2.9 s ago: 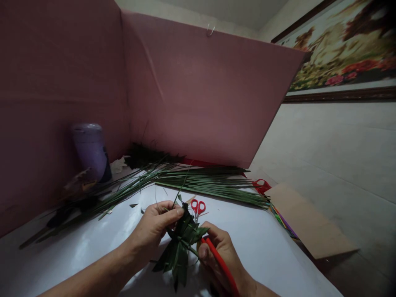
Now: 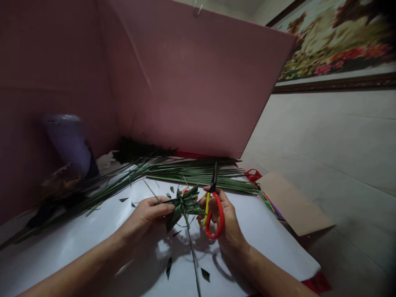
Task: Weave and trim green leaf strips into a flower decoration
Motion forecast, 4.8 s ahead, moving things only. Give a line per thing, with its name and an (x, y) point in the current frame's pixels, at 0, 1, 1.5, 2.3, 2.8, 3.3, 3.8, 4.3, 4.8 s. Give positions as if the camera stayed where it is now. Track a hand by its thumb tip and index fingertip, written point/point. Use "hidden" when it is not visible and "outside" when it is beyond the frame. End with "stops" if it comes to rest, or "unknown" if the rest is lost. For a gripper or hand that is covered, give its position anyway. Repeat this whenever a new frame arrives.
woven green leaf decoration: (184, 205) (188, 205) (183, 217) (173, 229) (166, 217) (172, 220) (173, 222) stops
large red and yellow scissors: (213, 202) (215, 205) (209, 219) (202, 222) (209, 226) (217, 212) (214, 211) (212, 214) (210, 223)
left hand: (178, 206)/(173, 207) (185, 208)/(188, 210) (178, 208)/(181, 198) (178, 205)/(179, 208) (172, 195)/(173, 196) (172, 201)/(174, 201) stops
right hand: (211, 194)/(207, 189) (203, 200)/(211, 190) (198, 212)/(202, 200) (189, 218)/(193, 205) (198, 241)/(200, 235) (199, 208)/(208, 236) (192, 214)/(218, 231) (195, 230)/(208, 229) (191, 255)/(209, 230)

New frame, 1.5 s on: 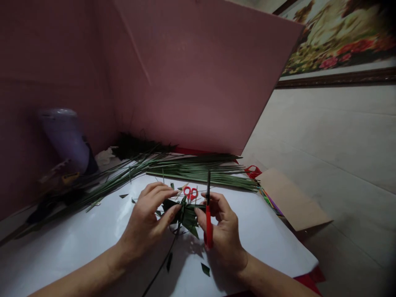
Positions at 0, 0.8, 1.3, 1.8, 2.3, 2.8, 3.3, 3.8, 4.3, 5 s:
woven green leaf decoration: (183, 214) (173, 226) (166, 214) (171, 217) (172, 219) (173, 218) (174, 220) (173, 222) (169, 209) (167, 208)
large red and yellow scissors: (209, 216) (202, 219) (210, 223) (217, 210) (215, 208) (212, 212) (210, 221) (208, 219) (210, 190) (194, 196)
left hand: (178, 205)/(181, 195) (178, 202)/(178, 205) (171, 192)/(172, 194) (171, 199)/(173, 198) (171, 200)/(174, 200) (171, 200)/(174, 199) (173, 201)/(175, 199) (172, 202)/(175, 202) (169, 192)/(170, 192) (169, 191)/(168, 192)
right hand: (197, 209)/(201, 197) (189, 215)/(193, 202) (198, 238)/(200, 233) (199, 205)/(208, 234) (192, 212)/(219, 229) (195, 228)/(209, 227) (191, 253)/(209, 228) (195, 234)/(202, 230) (195, 198)/(200, 188) (179, 199)/(183, 185)

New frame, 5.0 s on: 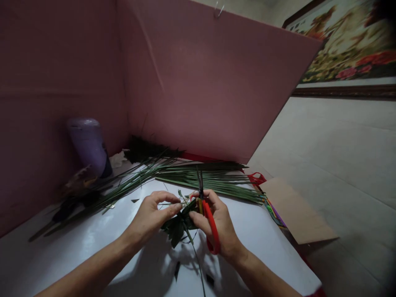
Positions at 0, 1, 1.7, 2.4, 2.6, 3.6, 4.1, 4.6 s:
woven green leaf decoration: (180, 221) (187, 227) (198, 205) (186, 217) (186, 218) (181, 202) (189, 217) (193, 217)
large red and yellow scissors: (206, 211) (211, 207) (229, 200) (212, 216) (212, 216) (203, 212) (204, 203) (204, 203)
left hand: (182, 204)/(180, 203) (182, 206)/(184, 205) (178, 195)/(178, 191) (186, 209)/(184, 204) (187, 209)/(185, 204) (177, 199)/(178, 193) (183, 212)/(189, 204) (185, 208)/(191, 209)
right hand: (191, 213)/(196, 199) (199, 211)/(198, 198) (214, 194)/(221, 185) (195, 212)/(203, 200) (194, 212)/(203, 201) (201, 213)/(198, 203) (202, 211)/(197, 196) (201, 212)/(202, 208)

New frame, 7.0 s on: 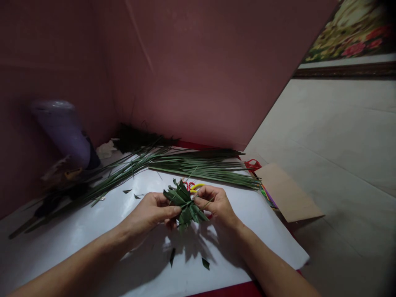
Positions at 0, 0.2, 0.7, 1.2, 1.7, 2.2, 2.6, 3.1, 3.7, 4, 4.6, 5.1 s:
woven green leaf decoration: (185, 206) (185, 206) (184, 203) (185, 204) (183, 207) (182, 213) (182, 205) (182, 214) (181, 220) (181, 220) (184, 206) (175, 194)
large red and yellow scissors: (196, 191) (196, 191) (196, 191) (196, 191) (196, 191) (196, 191) (196, 191) (196, 191) (196, 191) (196, 191) (196, 191) (194, 200)
left hand: (183, 210)/(183, 215) (183, 211)/(182, 215) (182, 206)/(185, 207) (184, 208)/(186, 206) (181, 205)/(183, 213) (182, 208)/(180, 223) (182, 202)/(179, 219) (182, 207)/(177, 227) (182, 213)/(175, 233) (183, 213)/(175, 235) (187, 206)/(186, 218) (176, 193)/(176, 202)
right hand: (193, 199)/(199, 202) (193, 199)/(201, 204) (193, 198)/(193, 196) (192, 199)/(194, 199) (191, 202)/(191, 202) (191, 205)/(190, 204) (196, 197)/(194, 192) (197, 205)/(193, 201) (200, 214)/(198, 207) (199, 213)/(199, 208) (196, 195)/(195, 195) (202, 189)/(198, 192)

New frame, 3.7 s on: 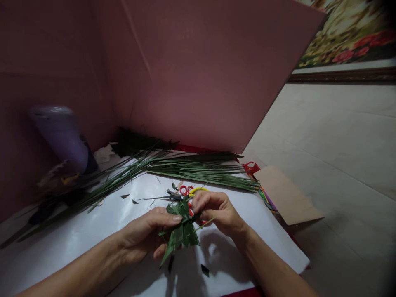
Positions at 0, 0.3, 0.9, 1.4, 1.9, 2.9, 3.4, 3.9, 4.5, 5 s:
woven green leaf decoration: (181, 225) (181, 226) (183, 210) (174, 198) (168, 191) (161, 184) (177, 201) (180, 218) (183, 203) (173, 197)
large red and yellow scissors: (193, 201) (193, 201) (193, 201) (193, 204) (190, 204) (200, 198) (209, 194) (196, 213) (199, 204) (190, 206)
left hand: (181, 217)/(175, 239) (182, 217)/(174, 241) (186, 210)/(185, 223) (175, 198)/(176, 206) (168, 193)/(171, 195) (158, 182)/(159, 189) (175, 194)/(173, 207) (177, 199)/(172, 214) (164, 192)/(165, 192) (170, 197)/(170, 201)
right hand: (200, 218)/(197, 212) (199, 218)/(199, 213) (195, 199)/(194, 199) (201, 193)/(197, 195) (196, 206)/(191, 202) (197, 192)/(201, 187) (206, 194)/(207, 177) (195, 217)/(190, 198) (197, 206)/(197, 190) (193, 211)/(191, 193)

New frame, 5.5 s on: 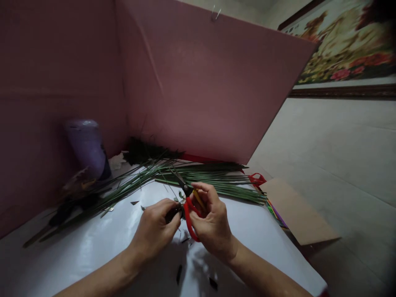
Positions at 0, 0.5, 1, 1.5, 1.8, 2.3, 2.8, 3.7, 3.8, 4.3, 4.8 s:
woven green leaf decoration: (177, 211) (176, 214) (182, 210) (180, 220) (179, 220) (175, 218) (169, 209) (171, 215) (171, 213) (176, 210) (175, 217)
large red and yellow scissors: (192, 203) (193, 206) (195, 207) (200, 208) (199, 209) (195, 214) (219, 230) (218, 233) (219, 232) (221, 236) (218, 233)
left hand: (181, 212)/(184, 216) (180, 214)/(182, 218) (183, 211)/(189, 204) (184, 205)/(184, 208) (185, 206)/(184, 207) (185, 206)/(179, 206) (175, 195)/(174, 195) (178, 199)/(178, 201) (179, 200)/(178, 200) (180, 204)/(180, 204) (181, 206)/(182, 208)
right hand: (187, 208)/(192, 187) (187, 209)/(191, 191) (189, 210)/(194, 192) (191, 208)/(198, 191) (192, 211)/(198, 193) (190, 217)/(196, 198) (212, 248)/(211, 217) (212, 245)/(207, 225) (214, 244)/(208, 226) (217, 244)/(209, 229) (208, 249)/(217, 243)

